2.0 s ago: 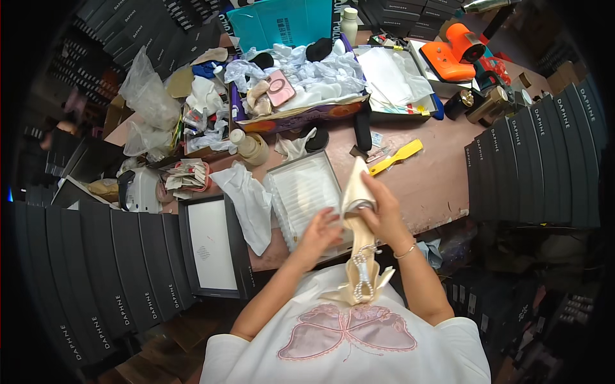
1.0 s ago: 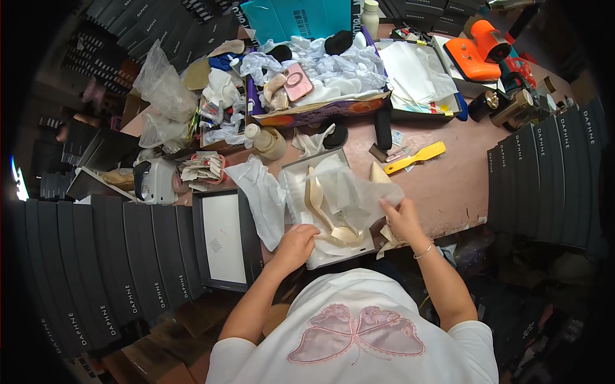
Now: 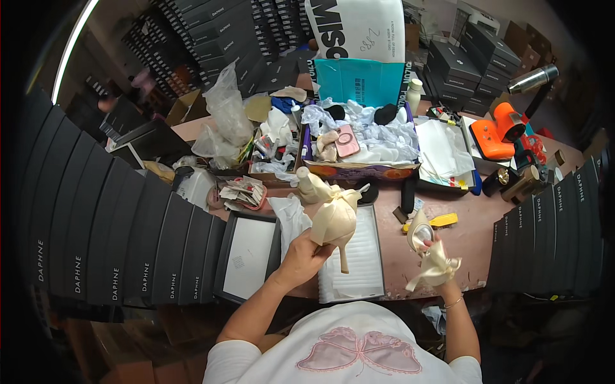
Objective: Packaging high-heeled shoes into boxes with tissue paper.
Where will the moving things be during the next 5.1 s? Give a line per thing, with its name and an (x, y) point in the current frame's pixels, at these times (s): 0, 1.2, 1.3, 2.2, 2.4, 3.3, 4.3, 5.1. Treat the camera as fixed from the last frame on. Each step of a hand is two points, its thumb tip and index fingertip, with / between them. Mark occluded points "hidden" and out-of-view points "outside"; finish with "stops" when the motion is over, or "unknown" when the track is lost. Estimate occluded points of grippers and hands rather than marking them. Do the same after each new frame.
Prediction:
cream high-heeled shoe with bow: (428, 252) (373, 251) (372, 251) (377, 246) (384, 249) (409, 259) stops
cream high-heeled shoe with bow: (333, 219) (336, 254) (336, 254) (337, 241) (347, 241) (365, 275) (339, 292) (375, 316)
white dust bag: (290, 219) (290, 219) (290, 219) (290, 219) (290, 219) (294, 235) (293, 291) (365, 305)
left hand: (334, 247)/(334, 238) (327, 244)/(345, 256) (327, 244)/(345, 256) (338, 262)/(339, 263) (345, 263)/(345, 264) (281, 204)/(271, 188) (273, 307)/(273, 288) (374, 366)/(395, 361)
right hand: (417, 264)/(417, 251) (387, 247)/(364, 255) (387, 246)/(364, 254) (377, 268)/(383, 270) (378, 272)/(383, 270) (401, 294)/(389, 286) (379, 282)/(354, 287) (377, 317)/(365, 301)

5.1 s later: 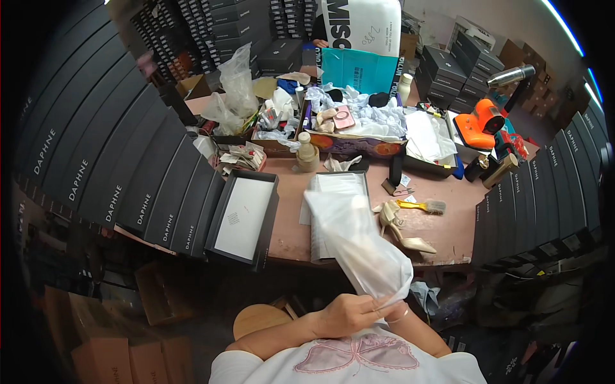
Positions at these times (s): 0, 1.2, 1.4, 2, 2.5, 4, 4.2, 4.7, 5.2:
cream high-heeled shoe with bow: (401, 233) (401, 233) (401, 233) (401, 233) hidden (401, 226) (401, 247) (405, 241) (390, 260)
white dust bag: (360, 245) (419, 250) (369, 231) (406, 225) (402, 228) hidden hidden hidden hidden
white dust bag: hidden (343, 199) (343, 199) (356, 205) (368, 106) (303, 194) (291, 201) (279, 222) (288, 220)
white ribbed wrapping sheet: (341, 192) (335, 225) (322, 216) (340, 211) stops
left hand: (372, 312)/(393, 302) (344, 235)/(334, 233) (381, 233)/(387, 226) (358, 204)/(358, 202) (339, 97)/(337, 100) (317, 248)/(322, 229) (313, 262)/(318, 241) (274, 271)/(285, 257) (289, 221)/(288, 212)
right hand: (372, 259)/(359, 246) (430, 250)/(424, 241) (384, 250)/(370, 242) (405, 243)/(404, 226) (406, 227)/(400, 222) (400, 241)/(404, 229) (405, 258)/(407, 248) (393, 273)/(407, 255) (424, 271)/(408, 264)

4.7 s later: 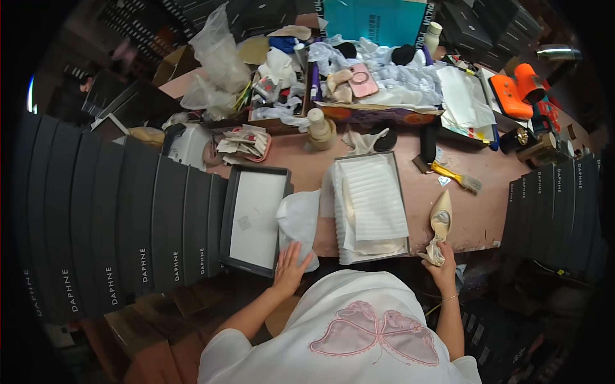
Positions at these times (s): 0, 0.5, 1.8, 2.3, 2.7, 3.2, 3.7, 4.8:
cream high-heeled shoe with bow: (439, 228) (426, 274) (434, 245) (439, 236) (461, 218) hidden hidden hidden
white dust bag: hidden hidden hidden hidden hidden (369, 221) (352, 205) hidden
white dust bag: (299, 223) (311, 241) (433, 215) (444, 227) (480, 194) (480, 194) (480, 194) (490, 193)
white ribbed wrapping sheet: (373, 204) (373, 204) (373, 204) (373, 204) (373, 204) (395, 197) (376, 197) (410, 201)
left hand: (300, 269)/(310, 254) (311, 230)/(308, 220) (414, 275)/(439, 265) (435, 282)/(456, 273) (331, 251)/(334, 262) (354, 253)/(345, 247) (346, 240)/(343, 235) (371, 222)/(371, 206)
right hand: (425, 264)/(440, 243) (460, 287)/(445, 273) (413, 259)/(418, 243) (451, 248)/(447, 235) (423, 241)/(428, 213) (410, 250)/(405, 253) (361, 234)/(362, 223) (442, 179)/(448, 167)

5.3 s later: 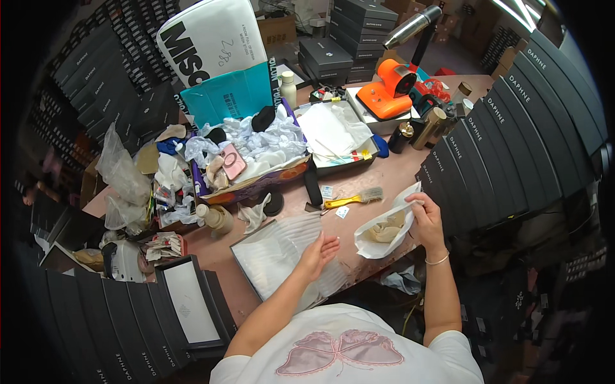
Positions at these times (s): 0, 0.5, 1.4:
cream high-heeled shoe with bow: (386, 228) (291, 293) hidden
white dust bag: (387, 228) (281, 294) hidden
white ribbed wrapping sheet: (286, 259) (286, 259) (265, 270)
dark shoebox lid: (189, 302) (189, 302) (199, 288)
left hand: (333, 240)/(341, 243) (267, 277)/(266, 255) (219, 333)/(216, 329)
right hand: (410, 206)/(404, 204) (342, 279)/(318, 272) (280, 296)/(271, 276)

